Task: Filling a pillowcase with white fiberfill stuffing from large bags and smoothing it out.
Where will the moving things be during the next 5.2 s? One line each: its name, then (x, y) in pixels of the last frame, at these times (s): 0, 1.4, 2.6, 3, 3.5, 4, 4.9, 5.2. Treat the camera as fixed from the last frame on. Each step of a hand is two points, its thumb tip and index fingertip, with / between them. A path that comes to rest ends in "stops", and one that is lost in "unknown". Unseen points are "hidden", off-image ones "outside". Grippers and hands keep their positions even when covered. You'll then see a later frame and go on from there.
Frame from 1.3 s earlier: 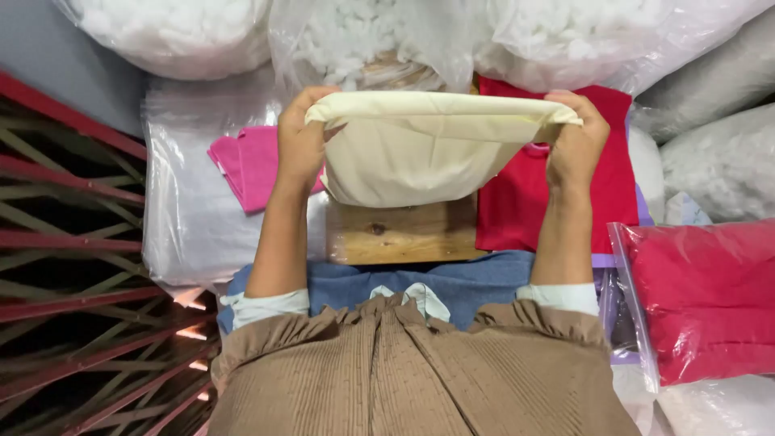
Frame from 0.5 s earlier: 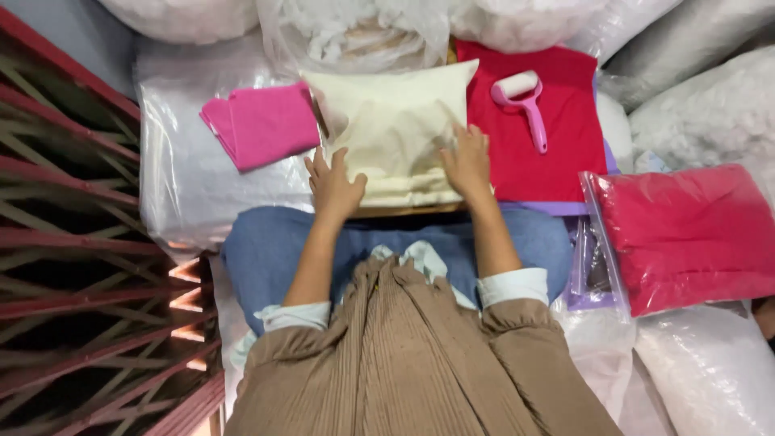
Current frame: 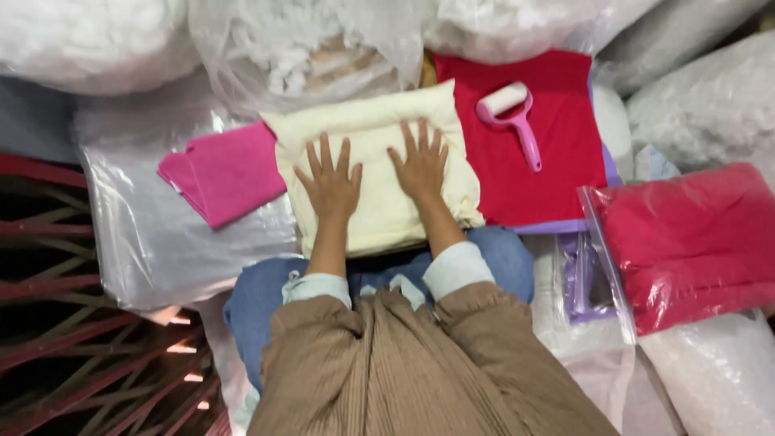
cream pillowcase: (375, 172) (361, 153) (363, 136) (374, 158) (377, 152) (372, 134) (365, 151) (373, 148)
left hand: (358, 165)/(347, 141) (357, 129)/(329, 105) (354, 164)/(340, 156) (356, 168)/(340, 157) (368, 144)/(344, 106) (378, 106)/(368, 84) (341, 112)/(288, 96) (351, 109)/(341, 99)
right hand: (390, 150)/(404, 123) (361, 112)/(381, 90) (367, 159)/(365, 147) (412, 125)/(417, 114) (410, 115)/(410, 101) (398, 90)/(408, 69) (399, 111)/(410, 88) (360, 107)/(357, 92)

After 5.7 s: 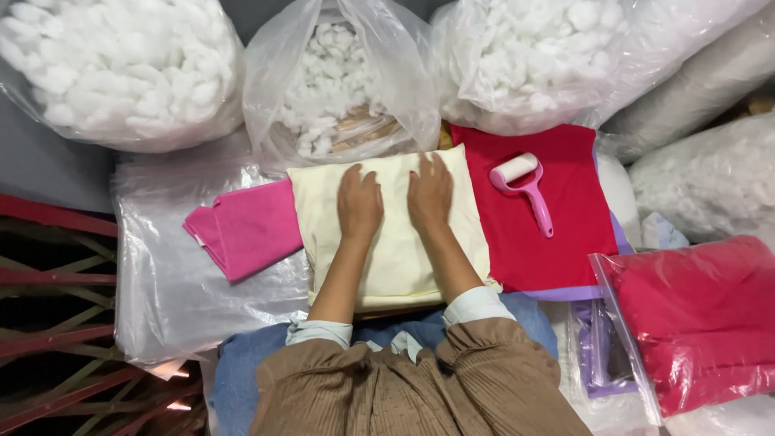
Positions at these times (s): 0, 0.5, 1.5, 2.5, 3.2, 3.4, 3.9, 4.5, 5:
cream pillowcase: (391, 230) (386, 231) (384, 216) (389, 223) (389, 232) (376, 235) (400, 233) (380, 216) (374, 231)
left hand: (378, 186)/(375, 174) (393, 197)/(381, 182) (435, 173)/(436, 167) (427, 181)/(433, 176) (380, 202)/(362, 192) (366, 212)/(316, 187) (353, 204)/(304, 179) (371, 229)/(357, 218) (376, 229)/(362, 215)
right hand: (412, 173)/(421, 154) (423, 172)/(437, 156) (434, 176)/(433, 159) (448, 172)/(441, 164) (378, 198)/(381, 185) (371, 203)/(379, 179) (378, 202)/(388, 181) (414, 223)/(417, 210) (383, 221)/(391, 199)

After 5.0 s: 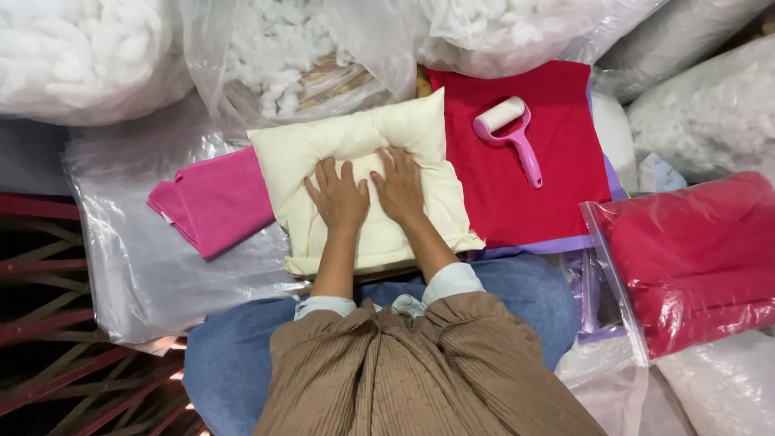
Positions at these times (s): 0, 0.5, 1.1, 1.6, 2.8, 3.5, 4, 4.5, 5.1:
cream pillowcase: (363, 184) (370, 180) (369, 175) (377, 179) (377, 162) (393, 173) (399, 165) (395, 149) (368, 160)
left hand: (365, 182)/(350, 168) (364, 146)/(353, 131) (359, 193)/(361, 178) (365, 176)/(364, 158) (323, 195)/(319, 198) (284, 186)/(293, 165) (316, 195)/(300, 137) (289, 162)/(274, 109) (321, 197)/(320, 188)
right hand: (372, 173)/(379, 149) (367, 141)/(371, 118) (361, 191)/(364, 170) (383, 166)/(388, 145) (467, 198)/(468, 193) (472, 135)/(491, 118) (472, 152)/(473, 102) (484, 129)/(489, 83) (449, 167)/(452, 135)

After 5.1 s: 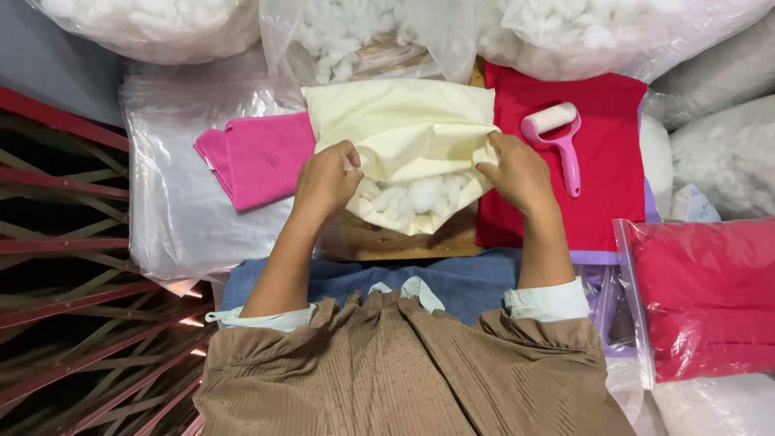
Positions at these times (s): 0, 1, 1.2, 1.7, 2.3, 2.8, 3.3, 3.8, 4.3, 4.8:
cream pillowcase: (403, 151) (424, 156) (419, 160) (406, 160) (406, 153) stops
handful of white fiberfill: hidden hidden hidden hidden hidden (340, 21) (393, 48) (421, 171) (424, 164) (416, 158)
left hand: (355, 178)/(356, 169) (377, 155)/(373, 117) (361, 167)/(371, 161) (358, 175)/(362, 143) (374, 72)/(373, 50) (322, 31)/(330, 22) (370, 57)/(364, 26) (438, 211)/(420, 145) (398, 186)/(412, 158) (402, 167)/(406, 148)
right hand: (483, 169)/(490, 139) (504, 136)/(507, 137) (510, 134)/(503, 135) (476, 150)/(466, 139) (400, 89)/(392, 69) (346, 32)/(342, 15) (421, 58)/(417, 45) (434, 180)/(434, 168) (466, 164)/(466, 158) (432, 176)/(442, 130)

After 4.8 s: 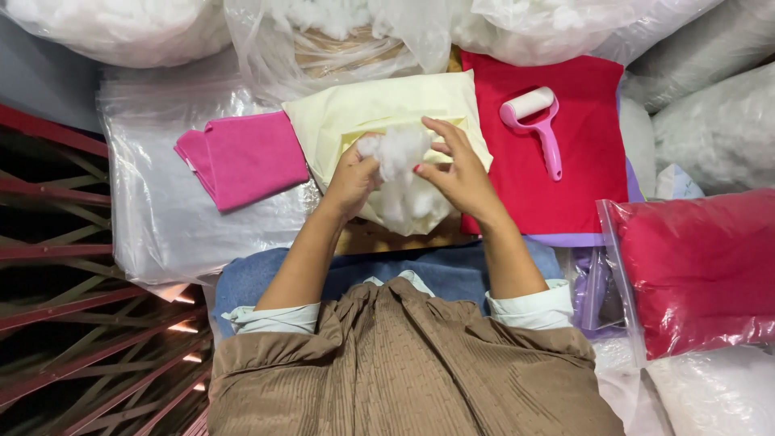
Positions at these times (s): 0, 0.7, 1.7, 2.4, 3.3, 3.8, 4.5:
handful of white fiberfill: (397, 151) (402, 153) (390, 156) (394, 164) (418, 168) (410, 173) (410, 168)
left hand: (385, 162)/(388, 142) (390, 159)/(384, 129) (366, 158)/(369, 139) (376, 168)/(385, 151) (414, 209)/(426, 179) (371, 178)/(375, 175) (371, 177)/(372, 181)
right hand: (415, 169)/(422, 122) (418, 170)/(425, 122) (401, 183)/(401, 173) (408, 166)/(408, 160) (424, 182)/(422, 145) (445, 172)/(443, 141) (430, 179)/(424, 166)

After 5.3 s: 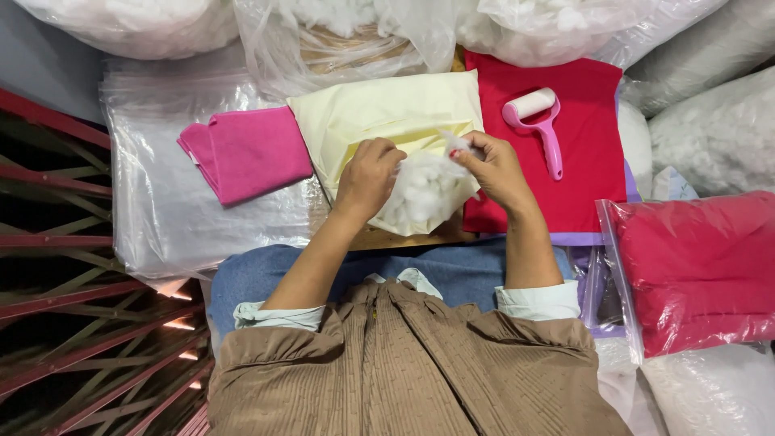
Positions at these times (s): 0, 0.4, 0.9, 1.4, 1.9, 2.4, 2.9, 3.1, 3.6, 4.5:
cream pillowcase: (390, 145) (390, 145) (390, 145) (401, 142) (430, 128) (405, 147) (403, 141) (398, 141) (395, 145) (391, 146)
handful of white fiberfill: (426, 172) (421, 182) (441, 176) hidden hidden hidden hidden hidden hidden hidden
left hand: (391, 173)/(402, 160) (420, 208)/(411, 173) (418, 193)/(425, 172) (352, 184)/(338, 169) (314, 165)/(346, 147) (349, 186)/(355, 143) (339, 143)/(355, 119) (342, 145)/(346, 104) (419, 193)/(412, 180) (407, 198)/(400, 154)
right hand: (452, 158)/(454, 154) (431, 208)/(425, 172) (486, 174)/(491, 164) (486, 173)/(492, 151) (547, 134)/(542, 128) (491, 152)/(495, 125) (480, 104)/(488, 104) (462, 111)/(471, 113) (451, 183)/(453, 170) (422, 195)/(409, 157)

